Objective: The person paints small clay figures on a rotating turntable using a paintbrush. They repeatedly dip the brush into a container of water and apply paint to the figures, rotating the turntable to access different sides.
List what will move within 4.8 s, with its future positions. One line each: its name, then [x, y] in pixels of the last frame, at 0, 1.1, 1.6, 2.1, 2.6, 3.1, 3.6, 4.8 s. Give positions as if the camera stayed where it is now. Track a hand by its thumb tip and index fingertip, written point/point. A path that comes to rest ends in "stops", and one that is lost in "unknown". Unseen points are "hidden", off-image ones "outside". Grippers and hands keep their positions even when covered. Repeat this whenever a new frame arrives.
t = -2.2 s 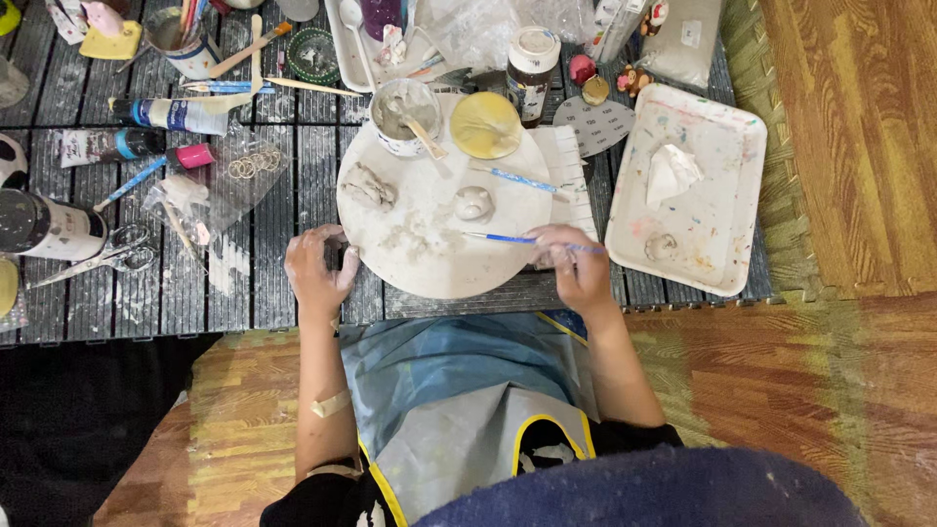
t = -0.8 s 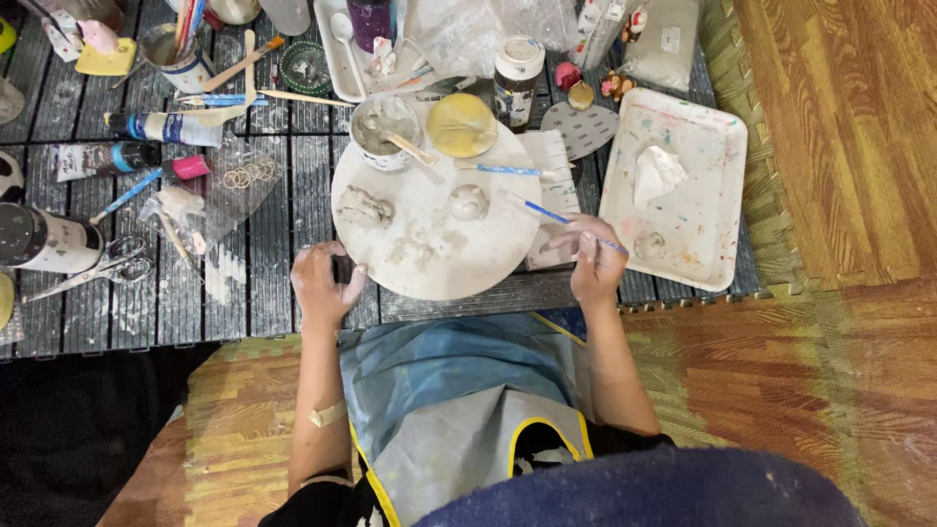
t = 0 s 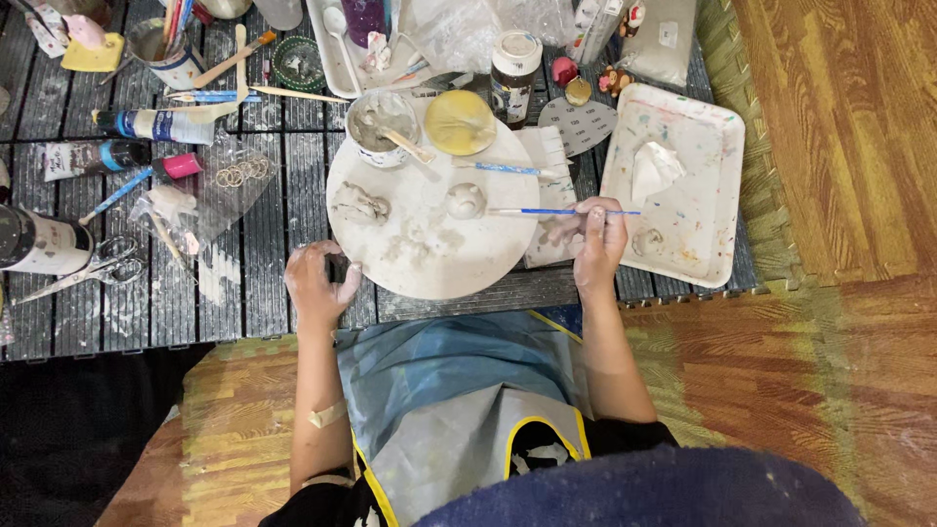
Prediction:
dark blue paintbrush: [564, 212] [499, 188] [540, 137] outside outside outside outside outside
left hand: [360, 260]/[334, 254] [359, 261]/[335, 251] [358, 260]/[333, 251] [330, 247]/[318, 243] [318, 247]/[289, 233] stops
right hand: [595, 210]/[581, 211] [508, 175]/[505, 178] [557, 102]/[551, 106] outside outside outside outside outside

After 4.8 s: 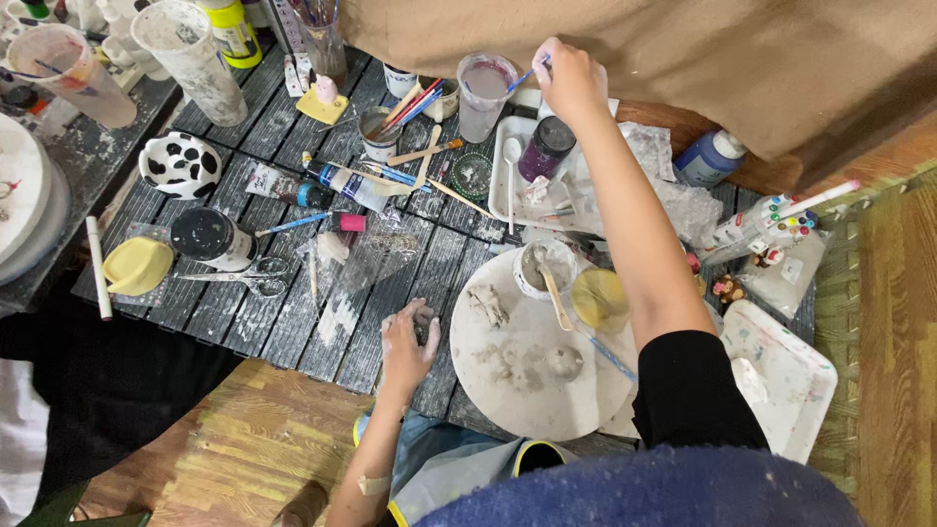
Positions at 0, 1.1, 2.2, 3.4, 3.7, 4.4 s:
dark blue paintbrush: [527, 75] [555, 70] [659, 411] [648, 415] [634, 411] [664, 414]
round white turntable: [545, 344] [545, 344] [551, 330] [564, 325] stops
left hand: [436, 323]/[421, 301] [439, 324]/[426, 303] [529, 396]/[531, 389] [535, 410]/[531, 398] [535, 412]/[533, 400] [534, 417]/[539, 403]
right hand: [537, 65]/[544, 61] [567, 61]/[578, 61] [724, 437]/[701, 430] [685, 421]/[665, 421] [663, 425]/[646, 423] [697, 428]/[676, 426]

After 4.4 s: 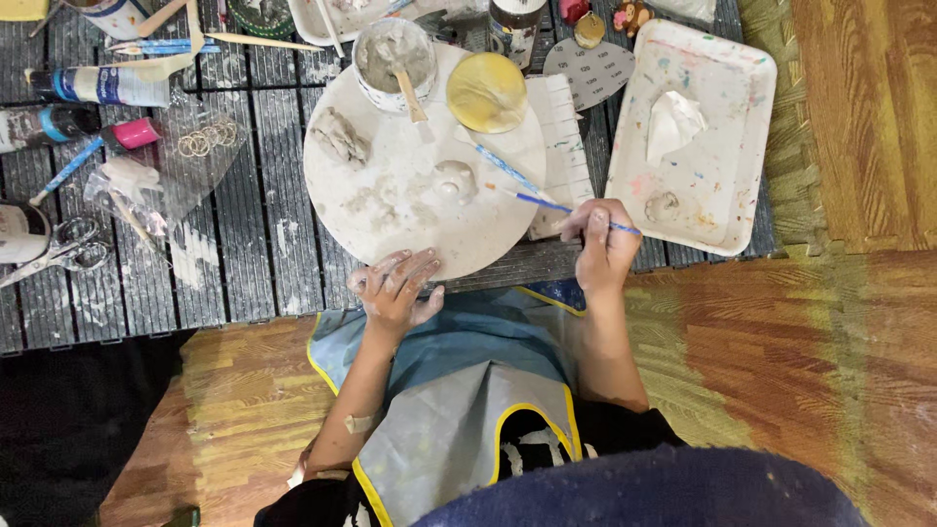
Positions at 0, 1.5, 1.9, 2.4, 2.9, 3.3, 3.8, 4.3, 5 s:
dark blue paintbrush: [564, 209] [517, 225] [509, 251] [578, 246] [583, 245] [533, 249] [557, 236] [562, 235] [566, 230]
left hand: [441, 280]/[437, 265] [439, 277]/[435, 262] [439, 277]/[433, 262] [478, 209]/[428, 144] [481, 214]/[410, 142] [438, 239]/[381, 177] [436, 244]/[424, 222] [437, 237]/[430, 227] [339, 210]/[325, 207]
right hand: [599, 208]/[581, 215] [538, 245]/[528, 246] [532, 273]/[524, 277] [622, 257]/[597, 260] [631, 258]/[605, 261] [564, 264]/[547, 265] [582, 249]/[562, 249] [594, 248]/[573, 247] [600, 243]/[580, 245]

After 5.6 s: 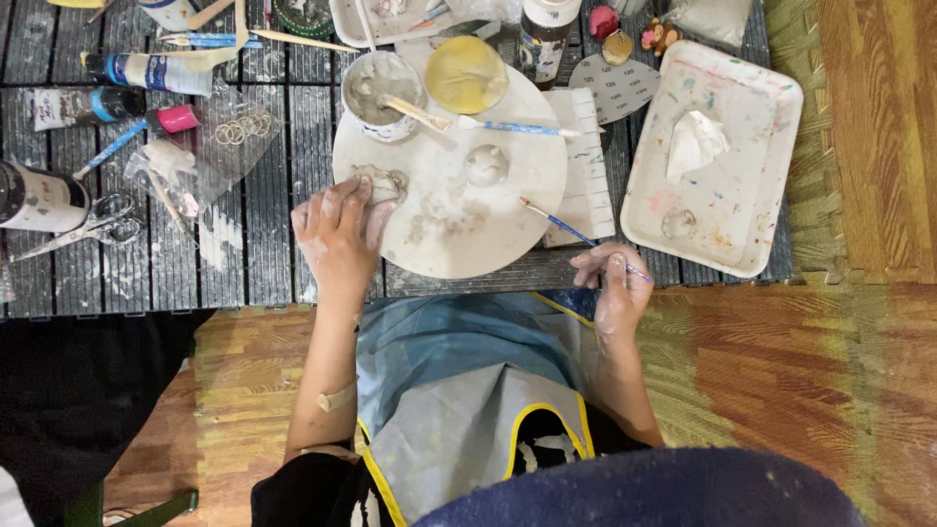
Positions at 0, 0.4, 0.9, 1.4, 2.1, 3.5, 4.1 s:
left hand: [393, 204]/[368, 188] [432, 225]/[409, 196] [438, 246]/[450, 222] [435, 256]/[432, 238] [432, 252]/[424, 227] [358, 184]/[355, 172] [386, 195]/[365, 177]
right hand: [618, 254]/[597, 254] [619, 254]/[599, 254] [633, 259]/[614, 255] [630, 256]/[611, 254] [636, 255]/[618, 250] stops

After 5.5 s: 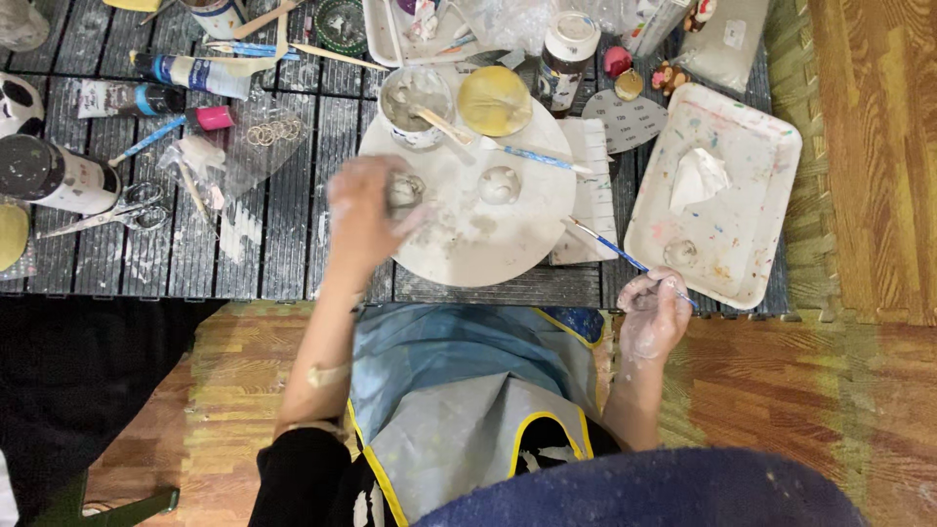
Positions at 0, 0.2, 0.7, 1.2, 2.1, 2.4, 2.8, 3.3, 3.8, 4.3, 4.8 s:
dark blue paintbrush: [627, 259] [623, 255] [611, 257] [574, 255] [538, 244] [590, 211] [531, 232] [564, 230] [522, 201] [553, 213] [573, 182]
left hand: [434, 211]/[402, 173] [432, 183]/[417, 175] [439, 207]/[405, 160] [413, 217]/[349, 153] [320, 229]/[329, 223] [390, 243]/[367, 214] [380, 237]/[369, 211] [361, 245]/[366, 243] [386, 238]/[375, 250] [380, 230]/[375, 241] [379, 232]/[374, 241]
right hand: [675, 280]/[655, 276] [672, 278]/[653, 274] [692, 288]/[645, 278] [610, 268]/[595, 267] [559, 266]/[549, 260] [613, 231]/[601, 226] [553, 245]/[543, 240] [592, 244]/[571, 241] [539, 223]/[532, 213] [581, 226]/[565, 222] [615, 184]/[594, 188]

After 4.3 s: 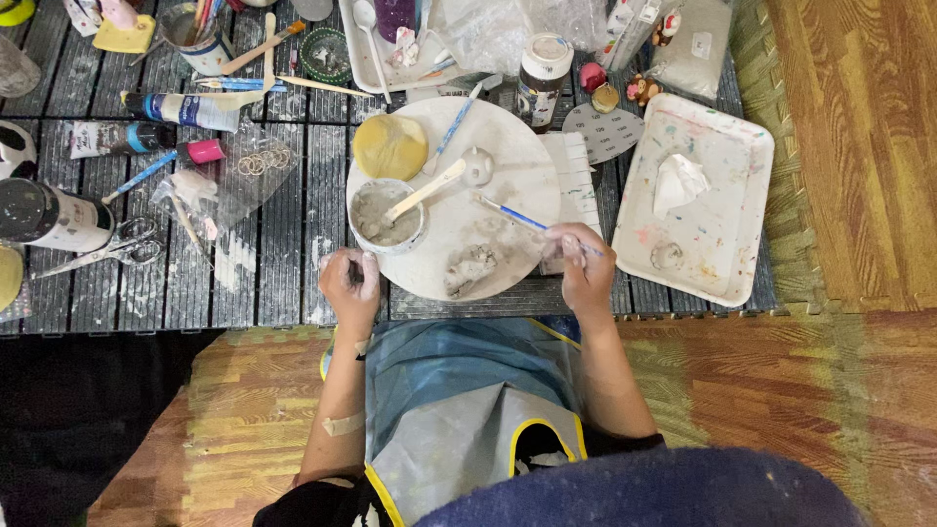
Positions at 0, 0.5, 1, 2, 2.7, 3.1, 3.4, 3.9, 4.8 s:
dark blue paintbrush: [536, 225] [553, 194] [540, 199] [535, 215] [573, 197] [601, 202] [594, 209] [557, 202] [540, 193]
left hand: [370, 253]/[365, 263] [369, 255]/[364, 264] [368, 253]/[364, 263] [366, 252]/[361, 259] [362, 250]/[359, 259] [331, 247]/[356, 237] [346, 246]/[338, 224] [364, 248]/[347, 214] [364, 249]/[346, 212]
right hand: [564, 237]/[549, 234] [594, 195]/[574, 200] [570, 210]/[555, 206] [562, 234]/[546, 228] [613, 204]/[595, 205] [639, 217]/[633, 211] [633, 218]/[632, 216] [596, 193]/[593, 192] [571, 182]/[568, 181]

